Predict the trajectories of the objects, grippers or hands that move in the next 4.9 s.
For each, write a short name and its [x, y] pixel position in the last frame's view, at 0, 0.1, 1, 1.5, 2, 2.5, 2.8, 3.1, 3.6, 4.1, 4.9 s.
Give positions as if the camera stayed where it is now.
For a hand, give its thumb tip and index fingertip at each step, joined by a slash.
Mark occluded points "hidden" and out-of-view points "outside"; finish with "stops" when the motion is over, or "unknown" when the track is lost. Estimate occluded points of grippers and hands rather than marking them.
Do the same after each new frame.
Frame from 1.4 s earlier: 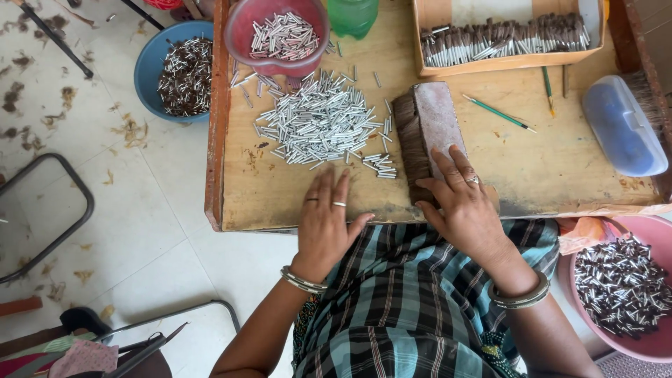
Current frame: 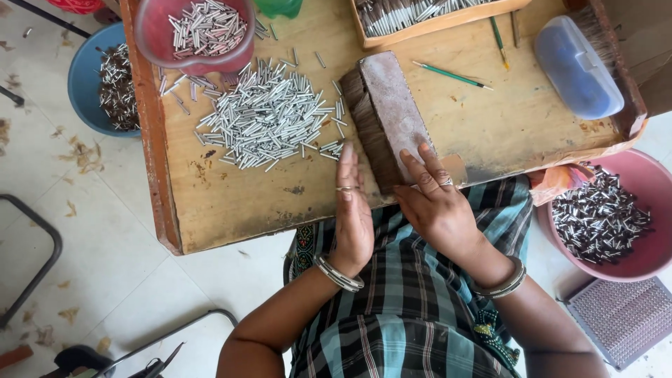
small silver metal ferrule: hidden hidden hidden hidden hidden hidden hidden [391, 202] [389, 206] [387, 210] [398, 214]
small tuft of brown bristles: hidden hidden hidden [412, 210] [391, 191] [403, 197] [411, 192] [404, 199] [401, 206] [400, 212] [408, 215]
left hand: [345, 192]/[347, 146] [329, 195]/[326, 145] [389, 193]/[381, 137] [404, 217]/[411, 203] [386, 198]/[394, 203] [298, 159]/[292, 156] [342, 175]/[340, 172] [385, 206]/[392, 195] [381, 204]/[388, 193] [389, 214]/[386, 195] [394, 218]/[384, 189]
right hand: [400, 198]/[399, 188] [401, 193]/[402, 188] [402, 184]/[403, 179] [417, 222]/[406, 215] [394, 207]/[399, 197] [399, 193]/[402, 190] [403, 196]/[405, 193] [405, 200]/[405, 199] [400, 209]/[402, 202] [401, 224]/[400, 206] [409, 218]/[413, 209]

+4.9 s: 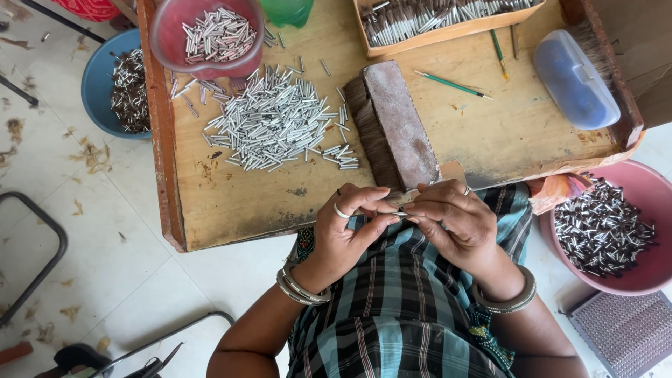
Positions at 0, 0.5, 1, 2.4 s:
left hand: [393, 219]/[383, 189] [364, 191]/[351, 159] [384, 194]/[381, 145] [377, 193]/[371, 179]
right hand: [408, 218]/[412, 209] [399, 193]/[402, 187] [390, 193]/[382, 170] [397, 198]/[399, 195]

